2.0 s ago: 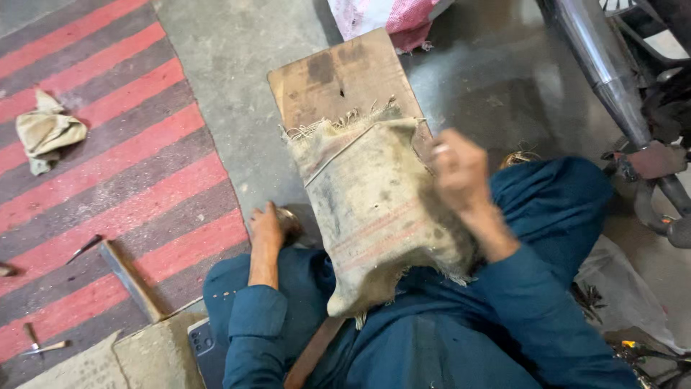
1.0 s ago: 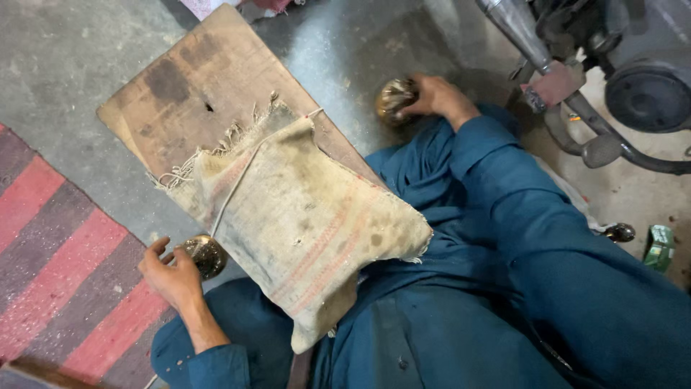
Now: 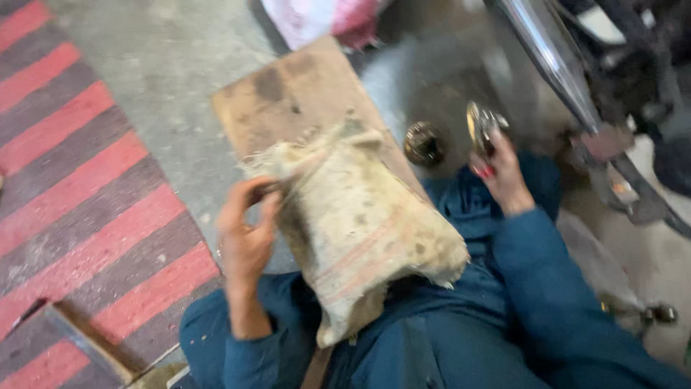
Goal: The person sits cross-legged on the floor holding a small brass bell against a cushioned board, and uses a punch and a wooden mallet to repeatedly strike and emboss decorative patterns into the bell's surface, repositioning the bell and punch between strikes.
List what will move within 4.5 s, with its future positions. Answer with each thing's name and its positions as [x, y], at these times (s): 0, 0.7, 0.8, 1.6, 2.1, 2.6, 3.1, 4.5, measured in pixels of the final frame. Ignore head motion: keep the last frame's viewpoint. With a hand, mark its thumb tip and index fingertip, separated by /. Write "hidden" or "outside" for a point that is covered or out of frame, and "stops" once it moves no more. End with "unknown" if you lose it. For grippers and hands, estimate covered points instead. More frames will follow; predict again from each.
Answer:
engraved conical brass bell: [483, 128] [306, 133] [292, 146] [305, 163] [302, 166] [306, 163] [309, 159] [301, 171]
metal punch with red band: [485, 171] hidden hidden hidden hidden [367, 145] hidden hidden
thin pale cord: [308, 168] [336, 163] [341, 163] [332, 136] [331, 144] [337, 166] [339, 150] [308, 169]
left hand: [273, 197]/[268, 182] [343, 206]/[338, 191] [334, 189]/[328, 175] [299, 154]/[290, 144] [320, 192]/[289, 136] [319, 193]/[312, 177] [322, 166]/[283, 123] [308, 190]/[310, 184]
right hand: [491, 113]/[470, 119] [296, 138]/[301, 70] [271, 163]/[268, 108] [311, 100]/[338, 116] [347, 101]/[342, 96] [342, 167]/[340, 150] [348, 139]/[343, 134] [324, 126]/[319, 121]

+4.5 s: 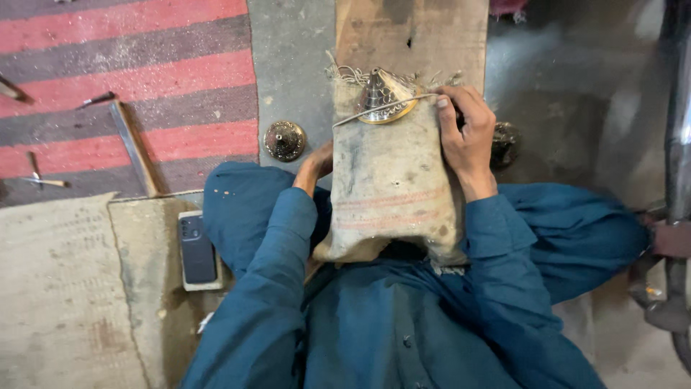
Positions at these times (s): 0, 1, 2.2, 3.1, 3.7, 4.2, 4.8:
metal punch with red band: hidden [500, 108] [405, 86] [396, 90] [390, 92] [396, 83] [391, 84]
dark wooden mallet stick: [313, 267] hidden [255, 50] [231, 31] [213, 29] [251, 18] [233, 3]
thin pale cord: [387, 106] [368, 126] stops
left hand: [371, 126]/[374, 122] [322, 252]/[316, 239] [284, 138]/[271, 65] [268, 76]/[298, 39] [272, 64]/[297, 32] [280, 69]/[298, 24] [276, 52]/[312, 10]
right hand: [430, 72]/[427, 65] [501, 116]/[499, 104] [398, 91]/[407, 76] [395, 88]/[407, 68] [390, 88]/[400, 70] [391, 86]/[399, 65] [399, 91]/[402, 75]

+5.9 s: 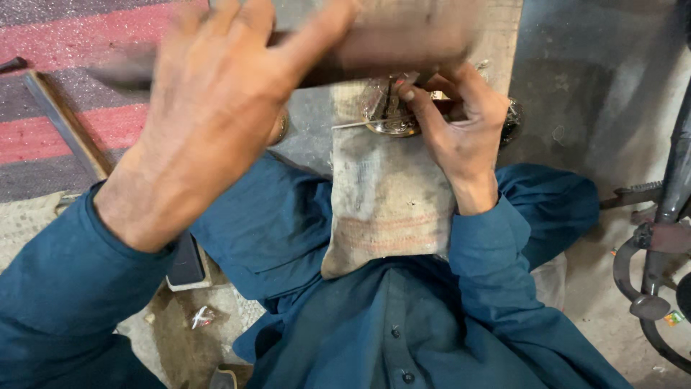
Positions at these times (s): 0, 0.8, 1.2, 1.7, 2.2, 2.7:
metal punch with red band: [410, 82] [405, 86] [405, 86] [420, 78] [426, 76] [416, 75]
dark wooden mallet stick: [286, 58] [272, 52] [277, 46] [314, 33] [218, 44] [301, 32]
left hand: [265, 71]/[336, 5] [263, 67]/[313, 0] [257, 54]/[309, 7] [279, 78]/outside [242, 45]/outside [294, 78]/outside
right hand: [412, 87]/[421, 69] [406, 89]/[415, 78] [408, 91]/[417, 75] [412, 83]/[419, 59] [416, 76]/[423, 49] [409, 86]/[417, 59]

